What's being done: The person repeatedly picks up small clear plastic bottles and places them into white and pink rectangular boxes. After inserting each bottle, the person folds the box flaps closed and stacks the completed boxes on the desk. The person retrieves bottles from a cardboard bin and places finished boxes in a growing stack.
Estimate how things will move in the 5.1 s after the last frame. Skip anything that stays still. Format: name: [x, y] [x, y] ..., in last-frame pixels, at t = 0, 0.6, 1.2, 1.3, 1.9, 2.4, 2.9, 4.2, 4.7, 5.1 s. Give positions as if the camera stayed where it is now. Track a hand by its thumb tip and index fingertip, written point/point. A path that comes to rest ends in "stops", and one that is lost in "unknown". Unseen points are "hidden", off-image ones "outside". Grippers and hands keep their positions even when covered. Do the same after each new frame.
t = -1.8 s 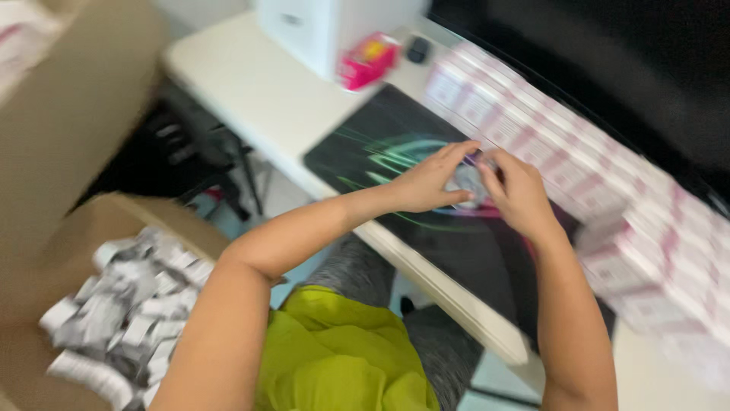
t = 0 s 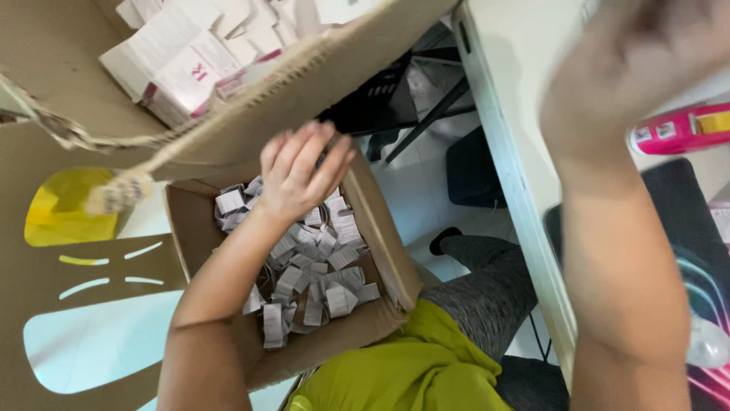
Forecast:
folded white paper leaflet: hidden hidden [479, 264] [571, 312] outside stops
left hand: [341, 151]/[337, 144] [330, 235]/[334, 228] [468, 228]/[484, 222] [575, 267]/[599, 264] outside outside outside outside outside outside

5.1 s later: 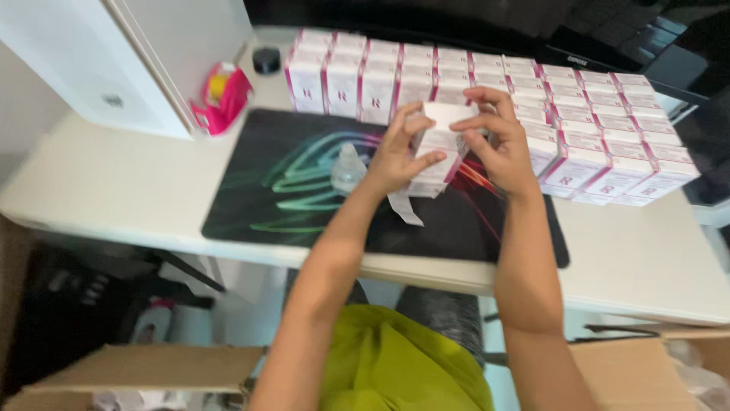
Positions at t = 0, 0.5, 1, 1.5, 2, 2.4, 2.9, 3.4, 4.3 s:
small clear plastic bottle: [348, 170] [348, 170] [348, 170] [348, 170] [348, 170] [348, 170] [369, 178] [375, 175] [385, 171]
white and pink Rx box: [439, 148] [453, 143] [483, 158] [457, 137] [463, 142] stops
folded white paper leaflet: [404, 208] [404, 208] [404, 208] [404, 208] [404, 208] [407, 189] [406, 169] [386, 195] [383, 182]
left hand: [444, 154]/[432, 114] [445, 142]/[431, 109] [448, 165]/[457, 112] [448, 159]/[426, 110] [430, 124]/[422, 89] [354, 175]/[359, 118] [365, 193]/[370, 150] [379, 197]/[374, 150] [385, 190]/[374, 145]
right hand: [463, 137]/[457, 129] [462, 152]/[466, 109] [491, 119]/[479, 104] [461, 148]/[483, 99] [468, 135]/[532, 89] [404, 203]/[424, 170] [402, 182]/[404, 154] [395, 183]/[394, 156] [394, 187]/[393, 160]

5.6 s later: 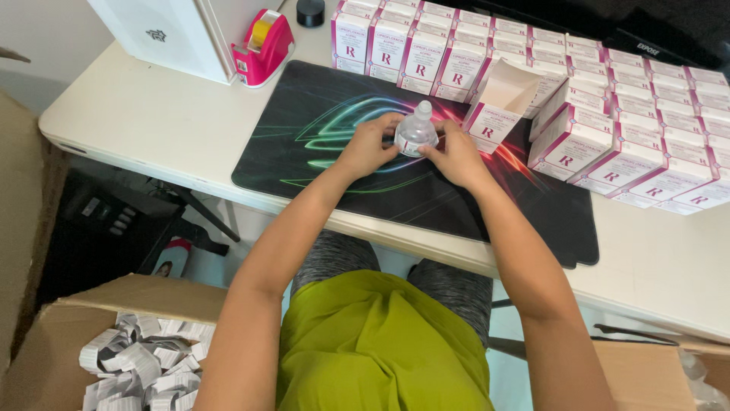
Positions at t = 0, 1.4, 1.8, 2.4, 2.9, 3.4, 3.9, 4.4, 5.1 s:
small clear plastic bottle: [416, 130] [428, 135] [436, 130] [533, 91] [533, 96] [522, 98] [517, 100] [519, 102] [512, 112]
folded white paper leaflet: [411, 147] [421, 150] [427, 146] [510, 92] [511, 94] [503, 96] [500, 94] [502, 96] [494, 105]
left hand: [398, 150]/[405, 122] [399, 157]/[412, 133] [395, 131]/[406, 119] [490, 135]/[484, 77] [487, 134]/[482, 96] [480, 135]/[478, 106] [479, 135]/[477, 98] [479, 135]/[485, 90] [476, 138]/[490, 83]
right hand: [421, 151]/[434, 130] [415, 157]/[443, 119] [425, 151]/[451, 113] [506, 108]/[536, 85] [501, 117]/[546, 88] [493, 117]/[533, 96] [489, 121]/[523, 82] [491, 127]/[523, 92] [481, 138]/[503, 95]

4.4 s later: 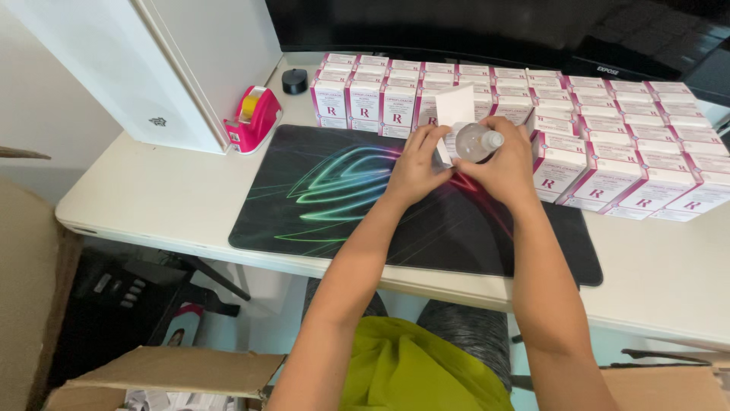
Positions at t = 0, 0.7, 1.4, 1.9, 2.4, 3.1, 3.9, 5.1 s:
small clear plastic bottle: [474, 142] [470, 151] [477, 151] [469, 156] [466, 159] [461, 150] [457, 150] hidden
folded white paper leaflet: [454, 140] [450, 150] [454, 149] [449, 149] [445, 155] [441, 147] hidden hidden
right hand: [458, 164]/[481, 129] [451, 175]/[463, 134] [459, 172]/[469, 133] [455, 175]/[465, 135] [454, 176]/[455, 139] [449, 168]/[463, 133] [459, 159]/[466, 141] [472, 163]/[450, 147]

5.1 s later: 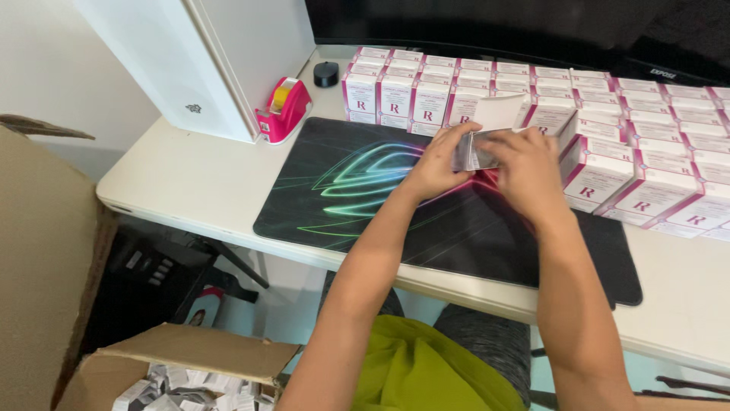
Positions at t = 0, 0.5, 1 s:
right hand: [506, 163]/[484, 145] [498, 165]/[483, 145] [513, 165]/[513, 145]

